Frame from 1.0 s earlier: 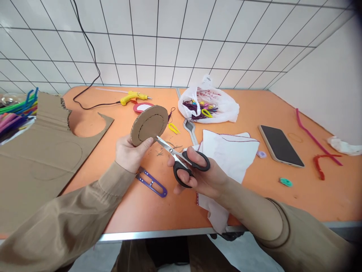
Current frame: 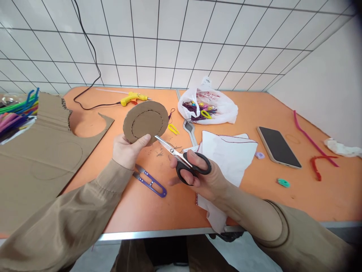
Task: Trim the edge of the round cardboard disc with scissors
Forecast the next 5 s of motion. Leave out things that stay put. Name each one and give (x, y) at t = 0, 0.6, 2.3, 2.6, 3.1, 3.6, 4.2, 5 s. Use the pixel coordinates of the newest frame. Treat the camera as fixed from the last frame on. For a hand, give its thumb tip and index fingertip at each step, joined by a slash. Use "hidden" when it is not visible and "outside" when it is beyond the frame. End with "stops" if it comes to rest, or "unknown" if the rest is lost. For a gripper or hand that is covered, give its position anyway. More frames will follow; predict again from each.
round cardboard disc: (146, 123) (145, 122) (167, 159) (158, 151) (134, 117) (133, 119) (143, 122) (150, 122)
black-handled scissors: (183, 159) (181, 158) hidden (184, 187) (180, 147) (183, 143) (187, 141) (187, 141)
purple thread snips: (150, 181) (150, 181) (150, 181) (150, 181) (150, 181) (150, 181) (156, 177) (176, 160)
left hand: (154, 134)/(149, 132) (152, 133)/(147, 129) (163, 166)/(175, 163) (151, 160)/(160, 154) (142, 125)/(139, 114) (139, 124)/(137, 121) (146, 126)/(144, 125) (151, 131)/(152, 127)

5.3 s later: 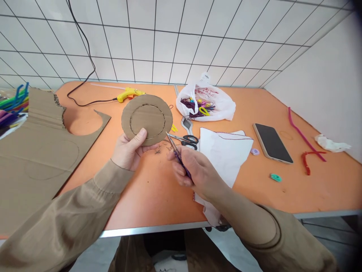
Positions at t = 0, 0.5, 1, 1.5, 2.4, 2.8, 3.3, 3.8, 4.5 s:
round cardboard disc: (147, 120) (147, 121) (151, 124) (152, 125) (157, 128) (156, 128) (156, 129) (154, 127) (158, 132)
purple thread snips: (179, 157) (180, 151) (186, 153) (186, 156) (190, 150) (190, 148) (188, 154) (197, 145) (209, 139)
left hand: (150, 129)/(149, 124) (150, 130)/(152, 126) (151, 132)/(154, 130) (153, 133)/(156, 128) (160, 137)/(161, 138) (158, 136)/(160, 134) (159, 136)/(160, 135) (154, 135)/(156, 129) (163, 139)/(168, 132)
right hand: (179, 146)/(169, 160) (181, 155)/(175, 145) (183, 154)/(177, 151) (182, 158)/(177, 168) (184, 153)/(180, 139) (184, 152)/(180, 140) (185, 156)/(184, 164) (187, 150)/(180, 148) (189, 148)/(189, 144)

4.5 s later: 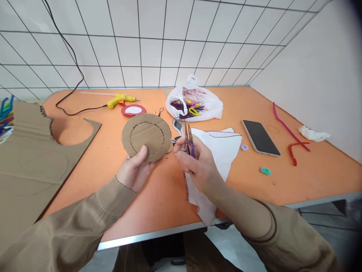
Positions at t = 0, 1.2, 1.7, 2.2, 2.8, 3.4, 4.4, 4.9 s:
round cardboard disc: (147, 138) (146, 151) (144, 151) (144, 151) (144, 151) (146, 151) (139, 146) (137, 146)
purple thread snips: (189, 141) (174, 154) (178, 158) (178, 158) (173, 154) (172, 152) (176, 159) (189, 163)
left hand: (151, 144)/(157, 136) (147, 142)/(147, 139) (146, 143)/(145, 141) (146, 141)/(144, 140) (147, 143)/(146, 142) (149, 147)/(149, 142) (140, 140)/(136, 135) (131, 135)/(133, 132)
right hand: (176, 150)/(178, 147) (171, 155)/(169, 164) (174, 150)/(168, 162) (174, 151)/(168, 164) (171, 152)/(187, 169) (171, 151)/(188, 166) (170, 153)/(167, 163) unknown

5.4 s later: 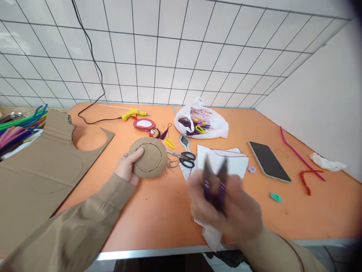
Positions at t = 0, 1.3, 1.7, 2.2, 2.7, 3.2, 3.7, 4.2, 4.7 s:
round cardboard disc: (148, 157) (161, 174) (154, 158) (152, 157) (152, 157) (155, 158) (156, 160) (154, 158) (156, 161)
purple thread snips: (215, 185) (176, 159) (185, 151) (182, 163) (183, 163) (180, 164) (180, 164) (182, 166) (180, 169)
left hand: (145, 147)/(144, 144) (163, 165)/(165, 166) (153, 151)/(153, 147) (151, 150)/(151, 145) (151, 151)/(150, 145) (154, 153)/(155, 148) (155, 153)/(156, 148) (153, 152)/(154, 146) (155, 154)/(157, 149)
right hand: (195, 165)/(166, 180) (169, 165)/(164, 157) (185, 150)/(176, 155) (181, 154)/(173, 167) (180, 158)/(177, 171) (177, 161)/(173, 170) (176, 163)/(174, 172) (177, 169)/(176, 176) (176, 172)/(182, 181)

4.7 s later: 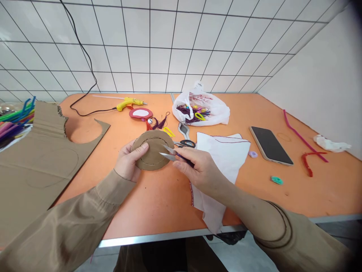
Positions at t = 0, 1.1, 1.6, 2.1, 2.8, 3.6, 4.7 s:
round cardboard disc: (153, 150) (154, 152) (154, 153) (155, 153) (159, 157) (157, 147) (149, 134)
purple thread snips: (178, 156) (178, 162) (175, 162) (176, 162) (182, 149) (184, 146) (179, 152)
left hand: (151, 142)/(154, 138) (154, 143)/(156, 140) (154, 144)/(156, 140) (155, 144)/(157, 140) (155, 146)/(159, 142) (156, 154)/(163, 147) (154, 147)/(153, 150)
right hand: (173, 159)/(180, 168) (174, 163)/(170, 168) (172, 166)/(168, 162) (172, 164)/(168, 163) (174, 153)/(181, 157) (171, 147)/(179, 154) (175, 156)/(172, 155)

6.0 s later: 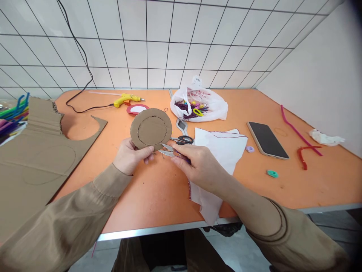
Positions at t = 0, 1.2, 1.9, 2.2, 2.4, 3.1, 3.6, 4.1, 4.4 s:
round cardboard disc: (151, 130) (161, 138) (166, 140) (162, 142) (147, 130) (154, 147) (150, 139) stops
purple thread snips: (176, 153) (186, 135) (193, 131) (190, 131) (190, 144) (189, 142) (183, 153) (185, 152) (187, 150)
left hand: (159, 148)/(153, 150) (166, 156)/(164, 154) (165, 161)/(163, 161) (163, 150)/(164, 151) (154, 140)/(157, 134) (150, 138)/(155, 134) (143, 133)/(148, 127) stops
right hand: (172, 158)/(166, 152) (177, 140)/(184, 147) (181, 137)/(193, 145) (182, 136)/(182, 140) (188, 134)/(178, 140) (185, 138)/(180, 146) (180, 141)/(175, 156) (181, 142)/(176, 156) (179, 146)/(182, 150)

